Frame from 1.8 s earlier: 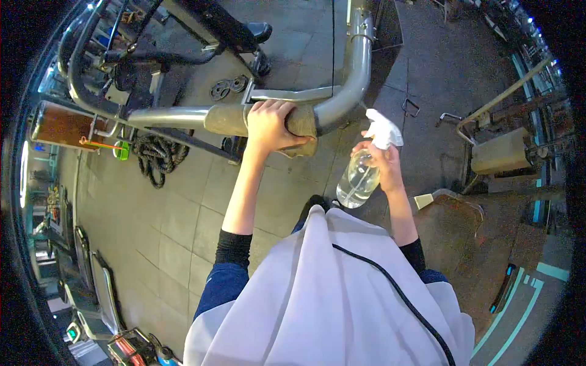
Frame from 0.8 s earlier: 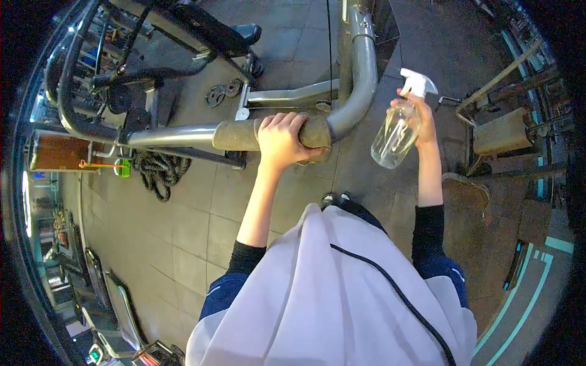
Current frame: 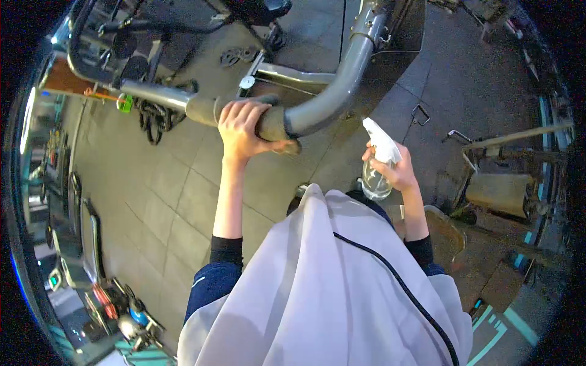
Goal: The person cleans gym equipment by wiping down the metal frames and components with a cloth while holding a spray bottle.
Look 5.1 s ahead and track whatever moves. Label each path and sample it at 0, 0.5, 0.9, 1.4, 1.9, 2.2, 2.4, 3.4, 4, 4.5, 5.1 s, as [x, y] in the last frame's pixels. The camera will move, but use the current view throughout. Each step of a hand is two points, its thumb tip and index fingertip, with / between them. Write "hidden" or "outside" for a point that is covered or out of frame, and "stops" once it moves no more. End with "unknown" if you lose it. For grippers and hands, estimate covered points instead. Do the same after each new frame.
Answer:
olive-gray cleaning cloth: [245, 117] [251, 115] [254, 101] [287, 83] [257, 100] [193, 105] [184, 102] [285, 90] [277, 100] [310, 70] [234, 106]
clear spray bottle with white trigger: [379, 165] [399, 138] [413, 134] [415, 139] [391, 146] [377, 149] [376, 149] [401, 149] [388, 146] stops
left hand: [289, 137]/[267, 108] [306, 121]/[274, 94] [326, 82]/[286, 56] [342, 32]/[310, 19] [319, 87]/[291, 56] [218, 131]/[203, 90] [219, 126]/[202, 86] [338, 41]/[293, 37] [318, 78]/[293, 61] [337, 44]/[320, 41] [250, 124]/[243, 87]
right hand: [370, 164]/[369, 144] [390, 135]/[381, 115] [405, 130]/[390, 89] [411, 137]/[404, 97] [390, 140]/[389, 107] [374, 144]/[373, 110] [373, 147]/[373, 111] [398, 144]/[395, 116] [384, 144]/[382, 112] [381, 143]/[381, 109] [380, 146]/[380, 115]

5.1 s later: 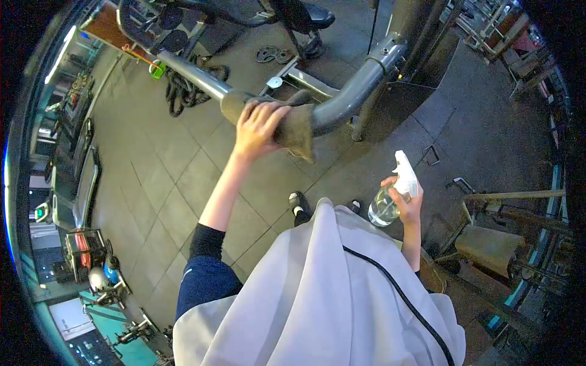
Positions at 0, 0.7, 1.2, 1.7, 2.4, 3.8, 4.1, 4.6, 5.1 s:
olive-gray cleaning cloth: [275, 121] [229, 87] [312, 127] [343, 96] [306, 117] [270, 120] [277, 120] [282, 121] [335, 106]
clear spray bottle with white trigger: [392, 195] [388, 192] [390, 193] [392, 192] [391, 193] [390, 164] [403, 138] [401, 129] [410, 150]
left hand: [285, 139]/[287, 107] [233, 102]/[241, 73] [351, 133]/[337, 105] [366, 82]/[351, 73] [317, 132]/[325, 103] [282, 143]/[274, 111] [296, 140]/[279, 110] [295, 137]/[282, 109] [371, 92]/[347, 77]
right hand: [389, 191]/[398, 164] [386, 188]/[396, 165] [387, 190]/[396, 161] [388, 190]/[398, 164] [388, 191]/[393, 165] [386, 157]/[385, 134] [401, 125]/[395, 111] [397, 115]/[391, 106] [408, 138]/[403, 127]

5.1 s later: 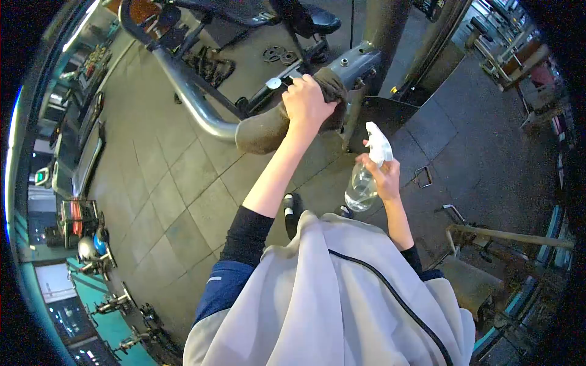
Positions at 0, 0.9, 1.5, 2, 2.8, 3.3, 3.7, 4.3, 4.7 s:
olive-gray cleaning cloth: [288, 116] [312, 101] [289, 111] [243, 121] [206, 98] [238, 121] [258, 120] [307, 97] [293, 112]
clear spray bottle with white trigger: [367, 174] [366, 186] [372, 190] [371, 181] [357, 184] [361, 185] [369, 187] [368, 179] [366, 179]
left hand: [334, 102]/[306, 85] [338, 73]/[319, 77] [324, 111]/[305, 91] [237, 142]/[240, 137] [202, 115]/[208, 85] [258, 143]/[242, 120] [282, 122]/[289, 106] [325, 87]/[301, 62] [308, 96]/[303, 102]
right hand: [365, 160]/[365, 146] [362, 174]/[363, 160] [372, 177]/[375, 161] [372, 168]/[374, 153] [358, 170]/[365, 155] [361, 172]/[364, 157] [369, 174]/[372, 159] [369, 169]/[372, 158] [367, 170]/[373, 156]

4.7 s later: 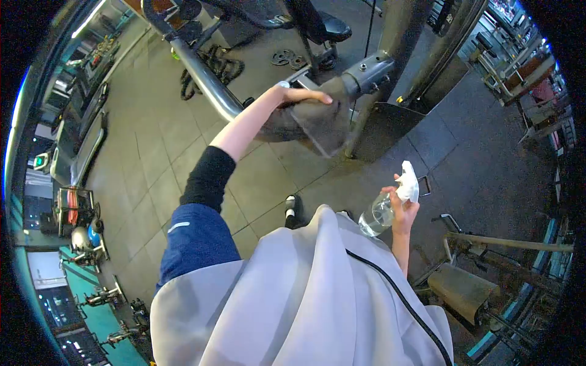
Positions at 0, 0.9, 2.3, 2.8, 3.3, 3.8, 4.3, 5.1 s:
olive-gray cleaning cloth: [309, 119] [212, 81] [297, 137] [299, 137] [324, 123] [340, 105] [372, 98] [347, 120]
clear spray bottle with white trigger: [387, 204] [387, 206] [418, 168] [417, 165] [432, 139] [435, 138] [470, 136] [482, 136]
left hand: [329, 102]/[321, 109] [198, 89]/[213, 68] [336, 153]/[313, 120] [333, 143]/[308, 116] [360, 105]/[338, 92] [335, 86]/[338, 90] [409, 85]/[399, 53] [367, 117]/[332, 97]
right hand: [390, 193]/[397, 178] [387, 198]/[396, 180] [425, 145]/[418, 134] [417, 145]/[411, 135] [434, 121]/[427, 111] [430, 129]/[425, 115] [467, 139]/[454, 120] [481, 136]/[467, 117]

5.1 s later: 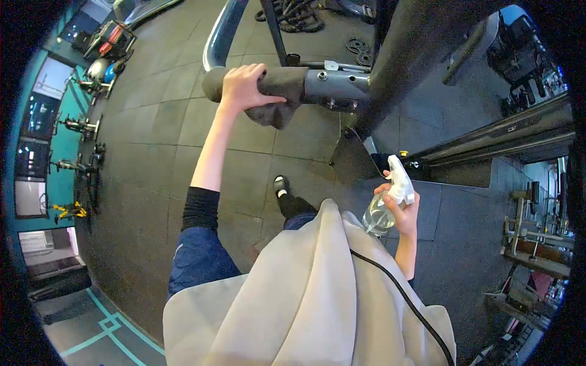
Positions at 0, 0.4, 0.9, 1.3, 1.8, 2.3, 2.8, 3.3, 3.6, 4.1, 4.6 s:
olive-gray cleaning cloth: [264, 91] [284, 87] [316, 92] [318, 75] [297, 85] [304, 151] [294, 75] [346, 100] [318, 103] [194, 95] [256, 65]
clear spray bottle with white trigger: [386, 201] [381, 193] [355, 178] [353, 176] [362, 184] [375, 189] [387, 204] [379, 197] [383, 198] [384, 200] [367, 178]
left hand: [282, 99]/[266, 70] [336, 97]/[317, 64] [367, 80]/[361, 69] [350, 94]/[365, 76] [281, 115]/[293, 110] [272, 102]/[291, 109] [347, 77]/[337, 53] [345, 126]/[345, 113] [311, 110]/[309, 91] [167, 82]/[166, 81] [295, 90]/[308, 59]
right hand: [383, 198]/[388, 173] [377, 188]/[380, 164] [349, 176]/[353, 152] [349, 169]/[358, 148] [357, 177]/[366, 156] [371, 183]/[379, 161] [384, 199]/[392, 178] [375, 192]/[383, 170] [380, 194]/[388, 171] [377, 197]/[385, 173] [357, 175]/[364, 151]

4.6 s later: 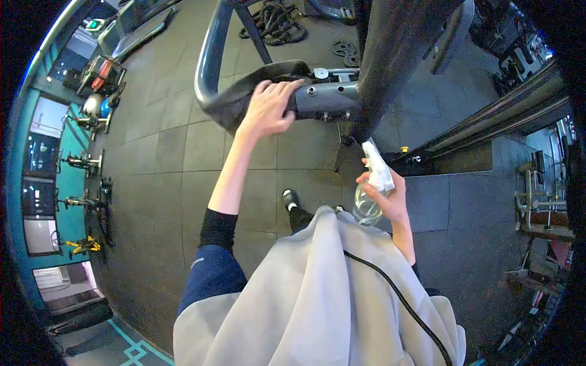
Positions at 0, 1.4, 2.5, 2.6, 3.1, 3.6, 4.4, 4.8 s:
olive-gray cleaning cloth: [252, 93] [262, 110] [214, 94] [217, 95] [261, 107] [313, 110] [307, 101] [297, 101]
clear spray bottle with white trigger: [373, 188] [350, 180] [326, 164] [326, 166] [346, 177] [379, 205] [388, 209] [379, 221]
left hand: [293, 112]/[301, 80] [295, 122]/[284, 83] [210, 109]/[214, 82] [214, 112]/[218, 86] [296, 115]/[288, 87] [364, 110]/[345, 77] [352, 119]/[349, 77] [344, 98]/[344, 73]
right hand: [363, 187]/[366, 163] [339, 180]/[343, 160] [317, 160]/[323, 143] [317, 164]/[324, 146] [337, 175]/[343, 157] [371, 203]/[377, 184] [383, 200]/[391, 179] [373, 214]/[382, 194]

